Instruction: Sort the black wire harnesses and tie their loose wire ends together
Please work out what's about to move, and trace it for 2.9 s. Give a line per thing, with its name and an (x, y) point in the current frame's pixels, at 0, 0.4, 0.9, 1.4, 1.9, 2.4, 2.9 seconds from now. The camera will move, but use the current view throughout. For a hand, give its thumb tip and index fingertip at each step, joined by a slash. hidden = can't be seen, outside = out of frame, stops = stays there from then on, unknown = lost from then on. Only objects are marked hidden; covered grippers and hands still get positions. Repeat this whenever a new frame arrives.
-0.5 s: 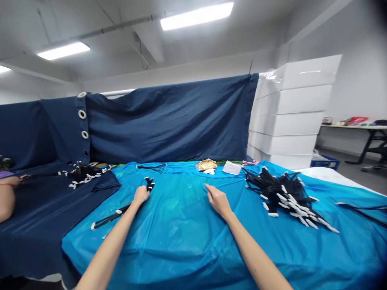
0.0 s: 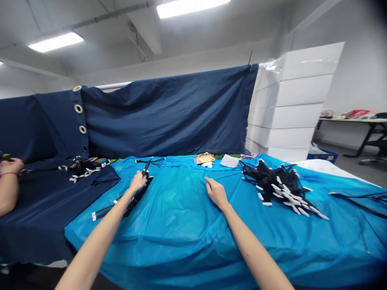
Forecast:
black wire harness with white connectors: (134, 193) (125, 202) (107, 147) (150, 181) (194, 216) (192, 213) (189, 206)
black wire harness with white connectors: hidden hidden (111, 157) (151, 188) (192, 220) (186, 223) (175, 223)
left hand: (146, 177)/(143, 175) (150, 184)/(145, 184) (107, 133)/(109, 133) unknown
right hand: (207, 183)/(204, 177) (206, 184)/(203, 178) (204, 185)/(200, 179) (202, 185)/(199, 180) (206, 174)/(201, 176) (217, 172)/(217, 174) (226, 171)/(226, 175)

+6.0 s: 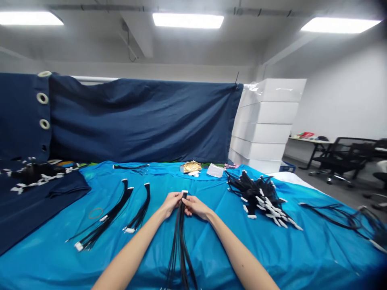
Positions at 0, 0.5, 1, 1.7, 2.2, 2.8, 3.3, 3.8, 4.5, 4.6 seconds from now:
black wire harness with white connectors: (181, 238) (178, 236) (181, 234) (181, 237) (185, 229) (190, 214) (187, 198) (188, 198) (188, 194) (189, 194)
left hand: (188, 192)/(189, 198) (179, 189)/(180, 189) (178, 183)/(185, 188) (186, 189)/(188, 192) (193, 197)/(192, 202) (192, 208)/(191, 208) (187, 198)/(185, 197) (186, 210)/(188, 196) (188, 202)/(187, 189) (188, 202)/(187, 189)
right hand: (183, 198)/(182, 203) (185, 192)/(186, 201) (185, 193)/(183, 201) (188, 191)/(187, 193) (194, 186)/(194, 189) (199, 185)/(198, 190) (186, 202)/(185, 202) (189, 196)/(189, 199) (191, 194)/(188, 198) (191, 194)/(189, 197)

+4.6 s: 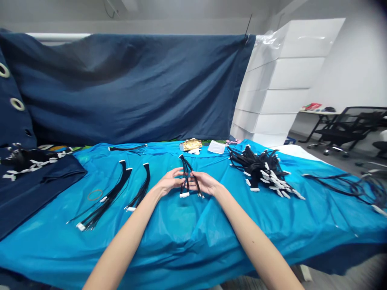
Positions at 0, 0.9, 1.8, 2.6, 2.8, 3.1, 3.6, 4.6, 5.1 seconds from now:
black wire harness with white connectors: (189, 173) (191, 176) (192, 175) (191, 172) (191, 176) (188, 179) (185, 182) stops
left hand: (188, 181)/(186, 169) (190, 187)/(189, 170) (184, 183)/(187, 177) (180, 184)/(186, 175) (182, 174)/(183, 169) (185, 176)/(187, 176) (188, 175)/(185, 176) (175, 165)/(185, 168) (181, 166)/(186, 169)
right hand: (191, 173)/(189, 177) (190, 177)/(187, 181) (193, 175)/(192, 178) (196, 170)/(194, 173) (190, 174)/(189, 179) (186, 180)/(186, 186) (183, 184)/(190, 191) (182, 184)/(186, 189) (185, 178)/(191, 186)

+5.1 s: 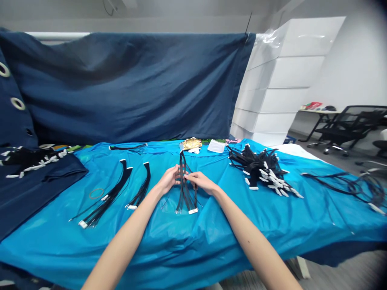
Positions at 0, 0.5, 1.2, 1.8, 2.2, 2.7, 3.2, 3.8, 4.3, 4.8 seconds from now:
left hand: (180, 165)/(185, 168) (188, 173)/(189, 175) (184, 170)/(181, 175) (190, 186)/(186, 180) (186, 178)/(182, 179) (187, 177)/(188, 179) (189, 179)/(188, 179) (189, 178)/(186, 174) (184, 168)/(184, 159) (187, 171)/(172, 151)

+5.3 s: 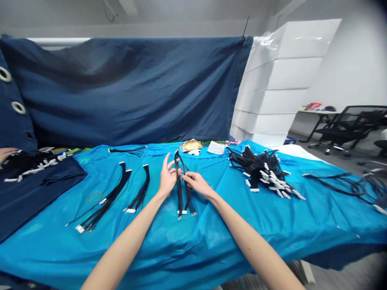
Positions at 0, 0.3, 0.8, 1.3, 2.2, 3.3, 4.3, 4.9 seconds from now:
black wire harness with white connectors: (183, 184) (183, 184) (178, 184) (167, 177) (185, 171) (192, 189) (187, 196) (186, 204)
left hand: (182, 169)/(169, 153) (181, 168)/(171, 158) (177, 166)/(170, 161) (162, 160)/(154, 160) (173, 162)/(172, 162) (182, 172)/(185, 178) (185, 172)/(187, 175) (188, 174)/(192, 177)
right hand: (182, 175)/(185, 182) (184, 173)/(184, 178) (189, 178)/(183, 172) (179, 191)/(173, 193) (217, 154)/(211, 158) (227, 157)/(223, 157) (212, 155)/(202, 154) (186, 172)/(181, 176)

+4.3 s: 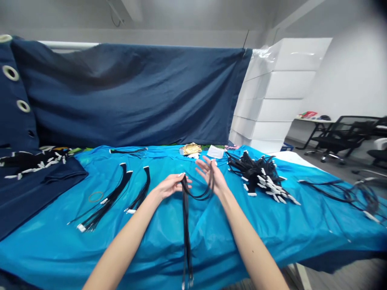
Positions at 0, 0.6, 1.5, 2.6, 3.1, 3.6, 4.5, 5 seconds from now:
black wire harness with white connectors: (187, 198) (186, 206) (189, 203) (189, 198) (186, 200) (181, 205) (176, 209) (175, 197)
left hand: (186, 174)/(187, 178) (189, 177)/(192, 179) (197, 189)/(197, 172) (182, 174)/(187, 167) (192, 167)/(193, 174) (188, 168)/(187, 172) (190, 172)/(183, 183) unknown
right hand: (212, 158)/(202, 158) (187, 174)/(182, 178) (193, 170)/(192, 174) (195, 167)/(190, 170) (191, 168)/(184, 170) (187, 172)/(182, 186) (183, 183)/(187, 193) (191, 175)/(195, 180)

